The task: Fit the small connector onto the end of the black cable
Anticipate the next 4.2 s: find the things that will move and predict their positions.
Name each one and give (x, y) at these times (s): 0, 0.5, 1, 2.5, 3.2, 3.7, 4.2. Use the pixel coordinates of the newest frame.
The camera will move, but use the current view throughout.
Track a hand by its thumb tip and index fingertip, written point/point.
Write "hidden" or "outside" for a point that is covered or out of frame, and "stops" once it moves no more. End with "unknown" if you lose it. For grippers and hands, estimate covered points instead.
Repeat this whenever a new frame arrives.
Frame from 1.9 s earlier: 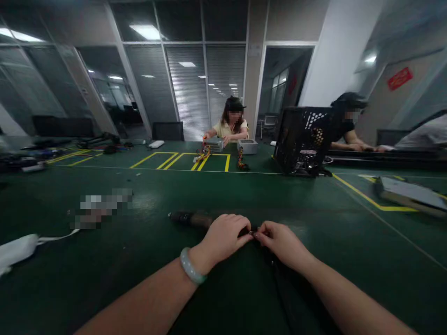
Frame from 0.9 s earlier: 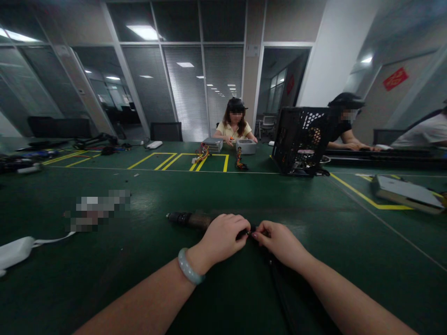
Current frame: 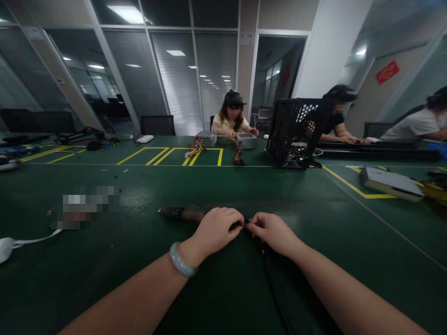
left hand: (240, 227)/(243, 224) (240, 227)/(243, 224) (243, 228)/(244, 225) (240, 229)/(244, 224) (243, 230)/(242, 224) (144, 186)/(126, 185) (164, 185)/(149, 173)

